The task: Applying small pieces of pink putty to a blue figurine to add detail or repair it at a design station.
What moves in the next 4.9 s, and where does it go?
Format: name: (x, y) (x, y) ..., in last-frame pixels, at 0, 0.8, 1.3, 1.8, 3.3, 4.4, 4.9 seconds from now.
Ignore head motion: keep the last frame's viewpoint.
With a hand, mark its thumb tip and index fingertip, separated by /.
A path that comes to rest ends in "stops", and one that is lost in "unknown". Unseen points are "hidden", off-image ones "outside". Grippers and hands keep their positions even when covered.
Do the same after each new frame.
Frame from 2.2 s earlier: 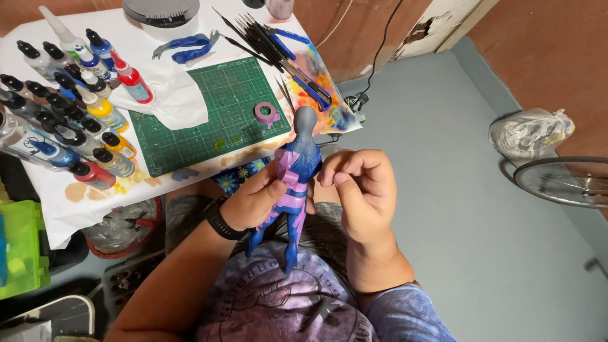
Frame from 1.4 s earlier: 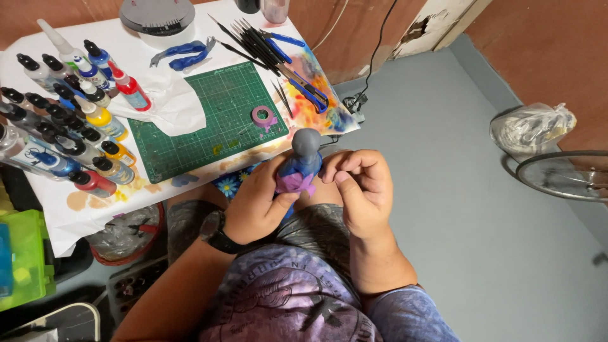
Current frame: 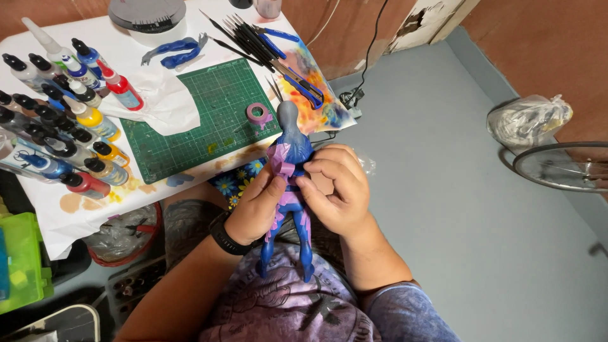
small pink tape piece: (288, 170) (291, 174) (293, 175) (300, 183) hidden hidden hidden
left hand: (280, 175)/(285, 149) (289, 180)/(297, 157) (291, 183)/(296, 154) (295, 179)/(299, 151) (290, 190)/(283, 154) (288, 187)/(283, 159) (282, 181)/(284, 157)
right hand: (300, 177)/(307, 165) (307, 168)/(308, 164) (306, 167)/(309, 165) (302, 181)/(304, 175) (298, 189)/(297, 185) (289, 187)/(292, 183) (294, 188)/(293, 183)

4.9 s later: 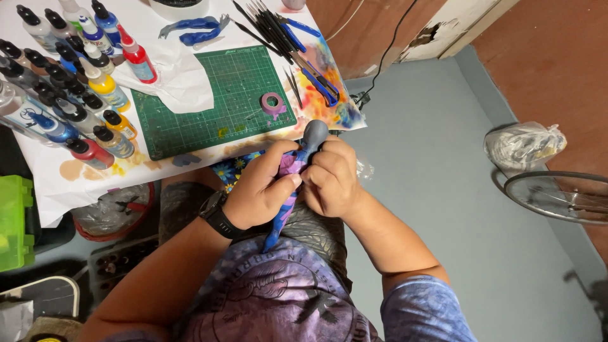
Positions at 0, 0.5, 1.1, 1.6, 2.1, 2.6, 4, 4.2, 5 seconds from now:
blue figurine: (294, 179) (294, 179) (287, 170) (283, 169) (277, 168) (279, 164) (275, 184) (279, 185) (285, 188)
small pink tape piece: hidden hidden (325, 132) (312, 128) (307, 147) (313, 148) (312, 137) (310, 139) (314, 147)
left hand: (295, 172)/(299, 148) (291, 170)/(296, 147) (297, 161)/(289, 130) (296, 141)/(291, 124) (275, 149)/(281, 128) (275, 146)/(283, 125) (291, 181)/(288, 168) (292, 185)/(292, 167) (296, 203)/(303, 156)
right hand: (307, 180)/(306, 175) (314, 179)/(311, 176) (305, 160)/(333, 139) (311, 142)/(323, 130) (308, 146)/(311, 148) (317, 149)/(318, 151) (350, 158)/(311, 133) (344, 163)/(307, 141) (343, 148)/(333, 141)

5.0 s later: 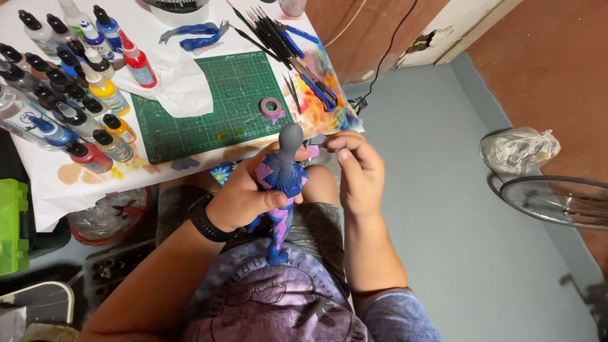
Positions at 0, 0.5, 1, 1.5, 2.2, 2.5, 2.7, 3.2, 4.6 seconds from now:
blue figurine: (283, 192) (282, 178) (280, 165) (280, 163) (276, 165) (273, 158) (273, 159) (307, 168) (302, 156)
small pink tape piece: (313, 151) (340, 145) (307, 148) (308, 145) (319, 128) (316, 127) (309, 131) (325, 123) (295, 194)
left hand: (294, 206)/(301, 160) (296, 175)/(294, 144) (288, 155)/(271, 127) (285, 154)/(272, 125) (260, 142)/(264, 123) (242, 138)/(257, 114) (241, 144)/(255, 118) (265, 155)/(286, 137) (278, 185)/(288, 163)
right hand: (340, 152)/(331, 145) (343, 146)/(343, 151) (316, 156)/(308, 154) (314, 155)/(308, 151) (299, 166)/(321, 132) (279, 186)/(321, 127) (280, 189)/(315, 132) (330, 182)/(328, 120) (292, 189)/(299, 197)

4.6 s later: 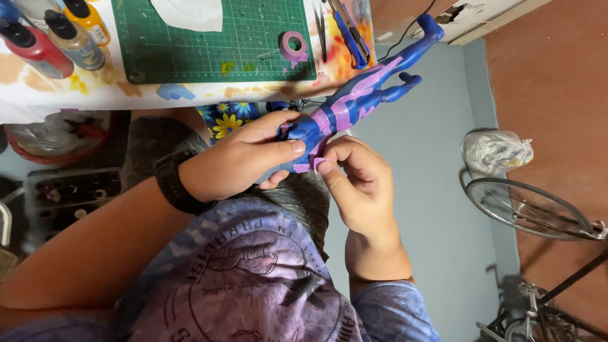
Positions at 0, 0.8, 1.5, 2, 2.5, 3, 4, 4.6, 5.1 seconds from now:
blue figurine: (331, 119) (330, 118) (329, 117) (327, 114) (325, 115) (329, 117) (338, 120) (337, 117) (342, 125)
small pink tape piece: (319, 164) (317, 163) (314, 161) (313, 158) (312, 156) (311, 154) (314, 157) (313, 149) (318, 158)
left hand: (297, 148)/(309, 123) (304, 150)/(315, 123) (304, 150)/(314, 120) (310, 144)/(308, 107) (307, 142)/(307, 116) (305, 142)/(310, 123) (308, 147)/(313, 121) (301, 135)/(313, 124) (305, 148)/(315, 121)
right hand: (317, 159)/(322, 170) (317, 157)/(323, 174) (317, 157)/(323, 172) (311, 153)/(324, 167) (309, 150)/(318, 158) (318, 143)/(313, 160) (313, 151)/(318, 170) (324, 139)/(317, 167) (326, 146)/(323, 171)

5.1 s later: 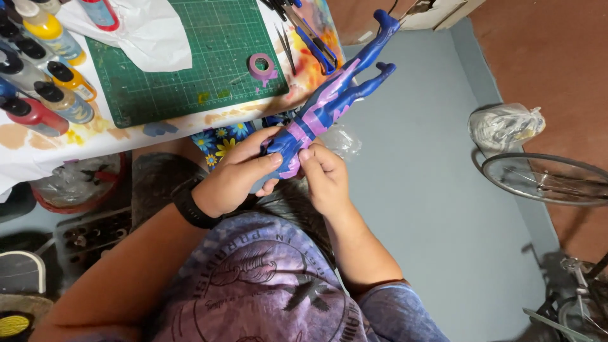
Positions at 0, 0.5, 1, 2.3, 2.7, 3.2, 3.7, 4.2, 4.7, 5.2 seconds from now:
blue figurine: (306, 128) (310, 129) (304, 125) (203, 32) (196, 37) (175, 25) stops
pink tape roll: (261, 66) (261, 66) (261, 66) (258, 62) (252, 79) (248, 136) (249, 151) (231, 144) (243, 152) (239, 154)
small pink tape piece: hidden hidden hidden hidden hidden hidden hidden (265, 141) (265, 159) (265, 179)
left hand: (280, 156)/(288, 130) (281, 163)/(288, 130) (280, 160)/(285, 123) (176, 45)/(184, 49) (168, 52)/(163, 39) (246, 137)/(258, 119) (251, 138)/(254, 140) (243, 139)/(226, 144) (252, 149)/(234, 153) (258, 150)/(239, 155)
right hand: (301, 150)/(303, 174) (288, 167)/(303, 176) (288, 163)/(297, 170) (259, 76)/(263, 68) (253, 95)/(255, 86) (254, 145)/(252, 135) (266, 142)/(260, 132) (282, 138)/(282, 145) (261, 147)/(258, 129) (258, 159)/(259, 153)

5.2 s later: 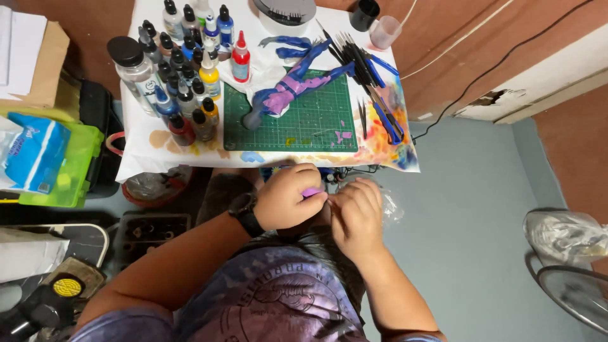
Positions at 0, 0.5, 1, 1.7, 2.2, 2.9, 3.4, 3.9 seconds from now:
blue figurine: (287, 88) (287, 88) (289, 86) (302, 88) (347, 190) (329, 177) (333, 190) (328, 193)
pink tape roll: (311, 193) (320, 155) (329, 123) stops
small pink tape piece: (329, 219) (326, 237) (353, 221) (399, 184) (386, 149) (389, 180) (384, 205) (380, 205)
left hand: (326, 194)/(310, 194) (334, 129)/(329, 127) (265, 124)/(251, 102) (262, 120)/(255, 94) (304, 177)/(324, 175) (329, 191)/(329, 167) (332, 201)/(342, 175) (323, 184)/(347, 182)
right hand: (327, 201)/(328, 196) (332, 245)/(324, 241) (354, 231)/(358, 216) (376, 205)/(413, 181) (366, 200)/(388, 143) (361, 206)/(399, 176) (387, 205)/(394, 196) (384, 203)/(394, 192)

